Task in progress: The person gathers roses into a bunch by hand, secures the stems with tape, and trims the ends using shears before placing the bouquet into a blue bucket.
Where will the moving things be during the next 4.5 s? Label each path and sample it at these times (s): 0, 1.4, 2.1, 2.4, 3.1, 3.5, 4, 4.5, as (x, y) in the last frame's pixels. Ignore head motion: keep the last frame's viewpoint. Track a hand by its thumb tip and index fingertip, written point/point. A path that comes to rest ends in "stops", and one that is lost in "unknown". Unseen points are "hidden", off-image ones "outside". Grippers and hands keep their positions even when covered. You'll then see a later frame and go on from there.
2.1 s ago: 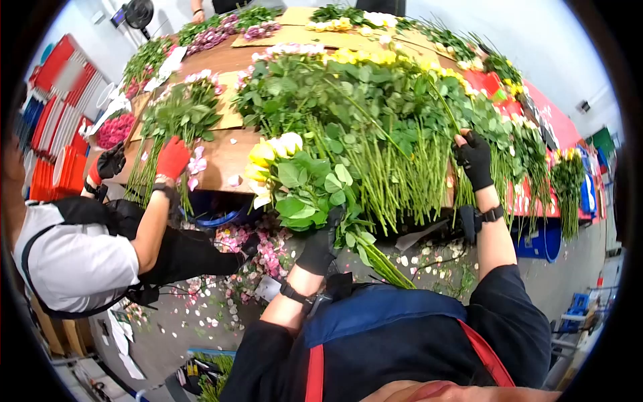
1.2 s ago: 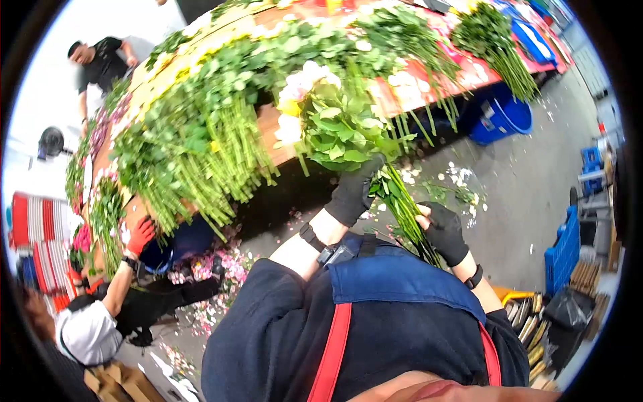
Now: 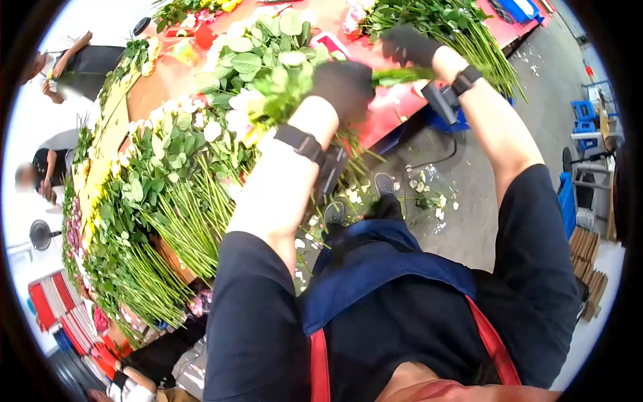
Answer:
mixed yellow, pink and white rose bouquet: (306, 90) (320, 135) (349, 122) (369, 56) (429, 27) (427, 33) (385, 52) (385, 52)
left hand: (365, 91)/(360, 86) (396, 108)/(372, 108) (435, 114)/(416, 96) (456, 62)/(449, 49) (344, 93)/(325, 86) (314, 127)/(291, 124) (313, 158)/(291, 145) (300, 186)/(289, 174)
right hand: (378, 49)/(382, 54) (400, 82)/(393, 94) (460, 102)/(445, 101) (520, 96)/(523, 66) (486, 41)/(498, 28) (470, 47)/(470, 43) (295, 67)/(305, 60) (306, 74)/(318, 63)

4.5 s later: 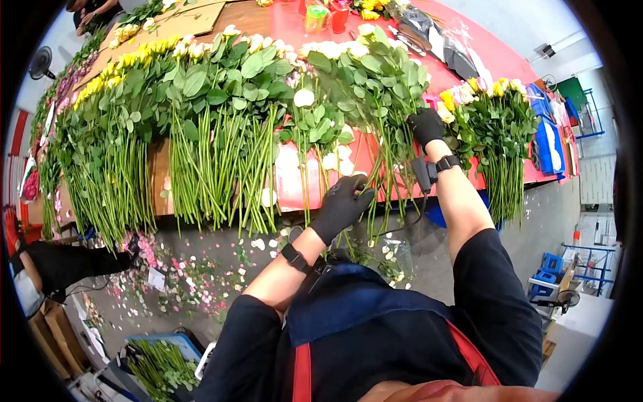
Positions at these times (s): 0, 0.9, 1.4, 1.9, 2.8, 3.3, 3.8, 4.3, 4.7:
mixed pink, cream and yellow rose bouquet: (397, 95) (322, 180) (275, 255) (277, 256) (186, 252) (148, 247) (154, 225) (131, 222) (126, 213)
left hand: (372, 194)/(364, 179) (341, 201)/(344, 192) (293, 246)/(305, 264) (290, 244)/(305, 248) (207, 270)/(215, 250) (151, 239)/(157, 249) (162, 227)/(171, 228) (137, 226)/(148, 215) (130, 213)/(140, 205)
right hand: (410, 117)/(420, 116) (394, 254)/(390, 240) (304, 162)/(314, 161) (354, 190)/(357, 192) (273, 237)/(279, 237) (318, 176)/(324, 173) (225, 246)/(229, 245) (196, 125)/(212, 125) (219, 127)/(226, 126)

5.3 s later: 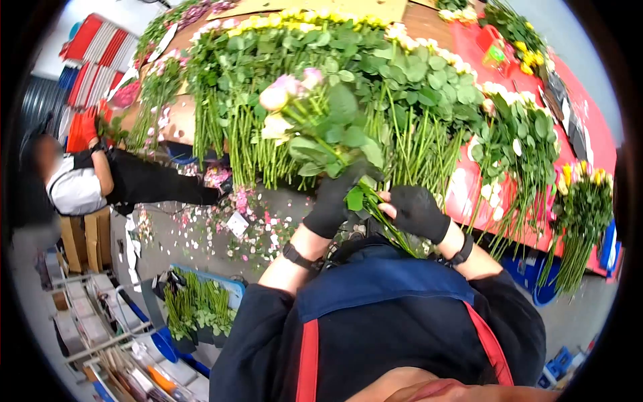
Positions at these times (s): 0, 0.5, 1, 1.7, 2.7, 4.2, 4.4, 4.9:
mixed pink, cream and yellow rose bouquet: (340, 156) (317, 169) (282, 159) (219, 148) (211, 150) (225, 136) stops
left hand: (361, 167)/(369, 166) (339, 184)/(350, 178) (294, 170)/(308, 166) (219, 156)/(232, 153) (213, 160)/(226, 154) (232, 147)/(243, 145) (232, 144)/(239, 143) (229, 140)/(234, 145)
right hand: (385, 208)/(386, 199) (418, 135)/(419, 139) (436, 145)/(437, 153) (251, 188)/(251, 184) (355, 123)/(370, 114) (327, 109)/(325, 109) (331, 120)/(336, 113) (372, 130)/(371, 125)

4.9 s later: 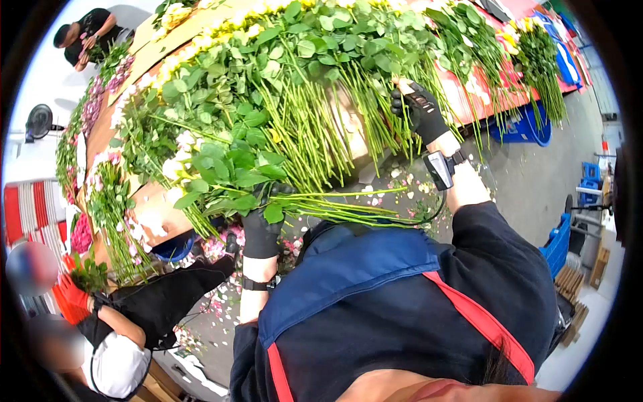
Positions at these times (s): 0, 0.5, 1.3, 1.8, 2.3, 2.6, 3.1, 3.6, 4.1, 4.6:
mixed pink, cream and yellow rose bouquet: (249, 186) (254, 179) (251, 185) (251, 189) (253, 184) (255, 183) (255, 187) (253, 180) (229, 200) (176, 252)
left hand: (254, 185)/(265, 186) (273, 184)/(276, 172) (281, 192)/(275, 176) (263, 185)/(272, 178) (282, 190)/(280, 177) (276, 181)/(281, 178) (288, 200)/(283, 183) (284, 191)/(277, 172) (251, 214)/(249, 191) (182, 271)/(188, 256)
right hand: (402, 83)/(393, 81) (377, 103)/(377, 93) (363, 156)/(365, 152) (375, 161)/(378, 161) (380, 170)/(381, 166) (353, 131)/(355, 128) (352, 87)/(359, 83) (310, 96)/(315, 90) (310, 205)/(305, 202) (223, 267)/(223, 261)

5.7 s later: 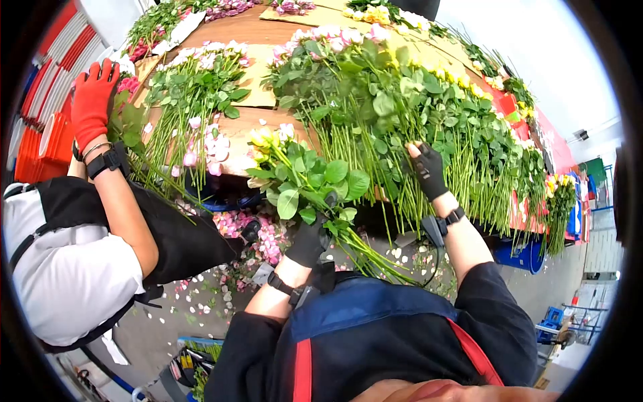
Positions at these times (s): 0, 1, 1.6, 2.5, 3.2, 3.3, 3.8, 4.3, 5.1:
mixed pink, cream and yellow rose bouquet: (316, 193) (502, 232) (537, 245) (542, 208) (554, 217) (553, 217) (543, 211) (555, 219) (555, 223)
left hand: (322, 204)/(327, 191) (505, 251)/(507, 248) (540, 265)/(540, 263) (552, 222)/(551, 218) (565, 225)/(560, 224) (564, 226)/(558, 222) (554, 218)/(552, 213) (568, 227)/(561, 222) (555, 232)/(556, 229)
right hand: (410, 147)/(408, 147) (510, 279)/(507, 277) (524, 275)/(528, 271) (555, 213)/(555, 211) (560, 222)/(558, 219) (556, 221)/(556, 216) (547, 219)/(544, 219) (567, 228)/(565, 227) (564, 247)/(567, 239)

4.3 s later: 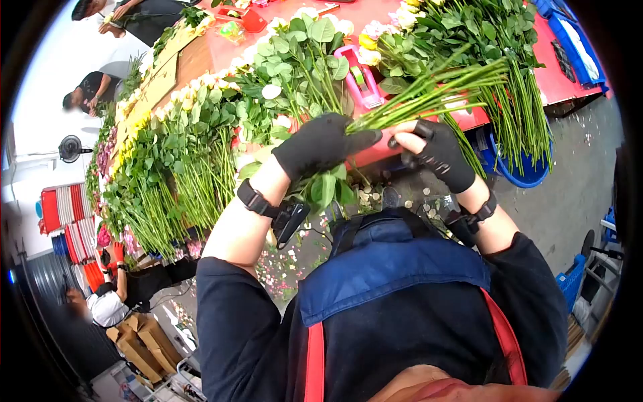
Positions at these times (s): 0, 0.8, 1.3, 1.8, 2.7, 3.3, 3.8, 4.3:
mixed yellow, pink and white rose bouquet: (410, 70) (410, 70) (410, 70) (425, 65) (420, 57) stops
mixed pink, cream and yellow rose bouquet: (321, 146) (342, 147) (489, 45) (469, 39) stops
small bunch of cream roses: hidden hidden hidden hidden (300, 85) (246, 85) (220, 186) (205, 194)
left hand: (383, 144)/(350, 140) (384, 161)/(382, 153) (450, 109)/(444, 110) (439, 75)/(438, 80) (285, 179)/(289, 173) (247, 174)/(244, 147) (221, 209)/(220, 195) (213, 207)/(216, 207)
right hand: (401, 138)/(395, 139) (443, 195)/(452, 166) (529, 98)/(538, 92) (476, 133)/(477, 121) (310, 99)/(318, 106) (309, 151)/(296, 135) (274, 213)/(279, 211) (239, 223)/(241, 219)

